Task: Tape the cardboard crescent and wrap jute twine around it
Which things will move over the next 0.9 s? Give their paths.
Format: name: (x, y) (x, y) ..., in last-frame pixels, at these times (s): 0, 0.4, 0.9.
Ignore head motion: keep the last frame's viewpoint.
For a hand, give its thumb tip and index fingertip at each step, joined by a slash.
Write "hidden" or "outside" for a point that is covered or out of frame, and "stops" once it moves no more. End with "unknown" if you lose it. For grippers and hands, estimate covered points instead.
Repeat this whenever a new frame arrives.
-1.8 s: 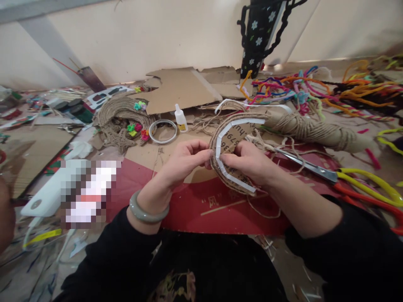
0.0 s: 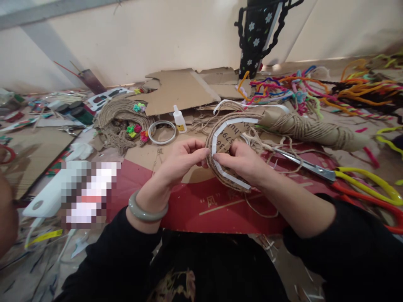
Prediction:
cardboard crescent with white tape and twine edging: (220, 143) (220, 138) (218, 131)

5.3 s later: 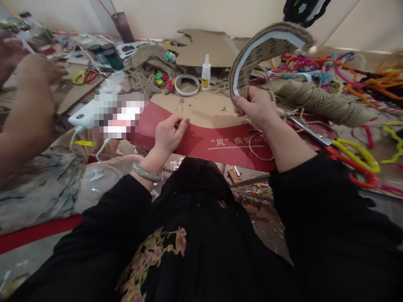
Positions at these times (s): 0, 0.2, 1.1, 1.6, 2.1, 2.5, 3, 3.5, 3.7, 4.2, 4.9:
cardboard crescent with white tape and twine edging: (259, 48) (256, 46) (259, 43) (252, 47) (254, 48) (254, 47) (245, 57) (247, 56) (254, 51) (235, 44) (248, 26)
left hand: (188, 119)/(185, 126) (188, 119)/(185, 125) (185, 121)/(184, 127) (185, 121)/(185, 127) (185, 122)/(185, 126) (185, 122)/(185, 126) (186, 122)/(184, 126) (192, 110)/(192, 115) (222, 71)/(217, 67) (230, 58)/(223, 73) (233, 60)/(227, 72)
right hand: (233, 98)/(236, 101) (228, 98)/(233, 102) (229, 98)/(233, 101) (228, 100)/(234, 104) (228, 101)/(234, 103) (228, 100)/(234, 103) (232, 100)/(236, 103) (229, 101)/(234, 105) (230, 95)/(235, 102) (235, 90)/(236, 105) (234, 87)/(236, 97)

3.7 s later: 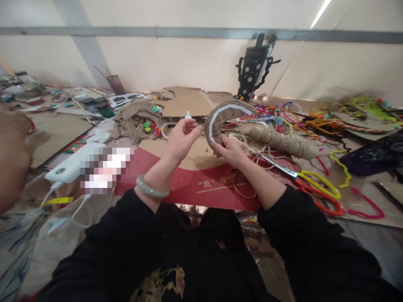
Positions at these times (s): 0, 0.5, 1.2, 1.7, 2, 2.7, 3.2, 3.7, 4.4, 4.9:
cardboard crescent with white tape and twine edging: (223, 114) (208, 109) (215, 98) (225, 110) (236, 107) (248, 119) (245, 120) (234, 125) (219, 126) (217, 125)
left hand: (200, 128)/(196, 125) (206, 118)/(202, 125) (208, 118)/(205, 125) (217, 131)/(213, 137) (220, 136)/(215, 141) (222, 145)/(218, 150) (222, 144)/(217, 147) (218, 132)/(212, 137) (211, 126)/(209, 133) (207, 126)/(206, 131)
right hand: (210, 144)/(215, 148) (213, 140)/(216, 150) (212, 136)/(215, 143) (215, 128)/(216, 134) (217, 126)/(222, 133) (223, 125)/(224, 136) (227, 121)/(223, 132) (219, 124)/(216, 137) (217, 131)/(217, 140) (209, 138)/(216, 148)

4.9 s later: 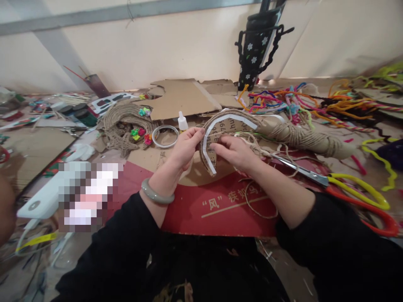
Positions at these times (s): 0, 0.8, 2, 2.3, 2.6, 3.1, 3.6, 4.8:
cardboard crescent with white tape and twine edging: (218, 127) (213, 124) (216, 129) (221, 129) (223, 130) (208, 130) (212, 127) (207, 140)
left hand: (206, 128)/(205, 136) (202, 125)/(202, 133) (206, 130)/(205, 138) (208, 131)/(211, 137) (212, 134)/(214, 140) (202, 127)/(200, 139) (216, 112)/(210, 120) (217, 117)/(211, 123)
right hand: (209, 146)/(220, 155) (207, 155)/(213, 160) (206, 154)/(219, 160) (214, 137)/(221, 146) (213, 150)/(223, 158) (211, 137)/(215, 147) (210, 129)/(217, 140) (219, 124)/(220, 119)

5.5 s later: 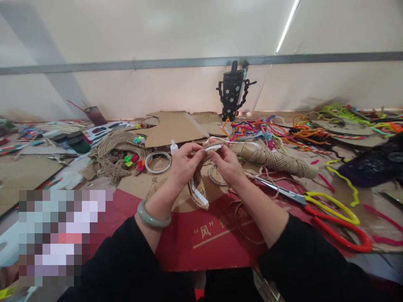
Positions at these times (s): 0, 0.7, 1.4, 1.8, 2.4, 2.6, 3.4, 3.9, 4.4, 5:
cardboard crescent with white tape and twine edging: (196, 172) (205, 175) (205, 181) (204, 181) (203, 181) (202, 182) (203, 184) (201, 186) (200, 187) (199, 183)
left hand: (205, 150)/(205, 151) (205, 151)/(207, 152) (204, 152)/(204, 153) (203, 152)/(204, 153) (203, 149)/(203, 152) (201, 148)/(203, 149) (207, 151)/(203, 154) (212, 155)/(205, 160) (213, 158)/(206, 163) (211, 156)/(206, 160)
right hand: (207, 151)/(207, 142) (203, 157)/(198, 145) (201, 160)/(193, 153) (200, 159)/(192, 153) (200, 160)/(192, 150) (201, 159)/(194, 151) (203, 160)/(204, 166) (208, 150)/(209, 159) (210, 147)/(214, 164) (211, 146)/(215, 161)

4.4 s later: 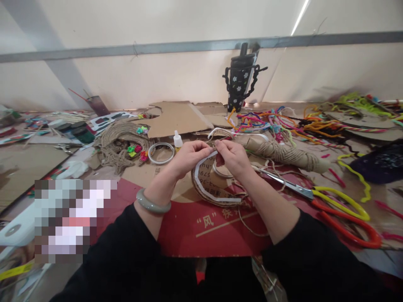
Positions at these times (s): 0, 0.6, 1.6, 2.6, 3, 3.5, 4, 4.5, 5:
cardboard crescent with white tape and twine edging: (203, 178) (203, 175) (200, 166) (205, 157) (210, 147) (216, 141) (224, 137) (233, 135) (241, 133)
left hand: (218, 149)/(210, 154) (216, 146)/(211, 151) (213, 143)/(207, 149) (210, 139)/(206, 150) (211, 139)/(207, 150) (211, 138)/(209, 149) (211, 141)/(210, 150) (214, 142)/(211, 153) (215, 144)/(213, 157)
right hand: (215, 137)/(218, 156) (217, 136)/(220, 153) (218, 136)/(218, 147) (217, 137)/(215, 147) (213, 141)/(214, 151) (212, 142)/(214, 152) (212, 140)/(214, 151) (214, 140)/(212, 151) (217, 137)/(216, 150)

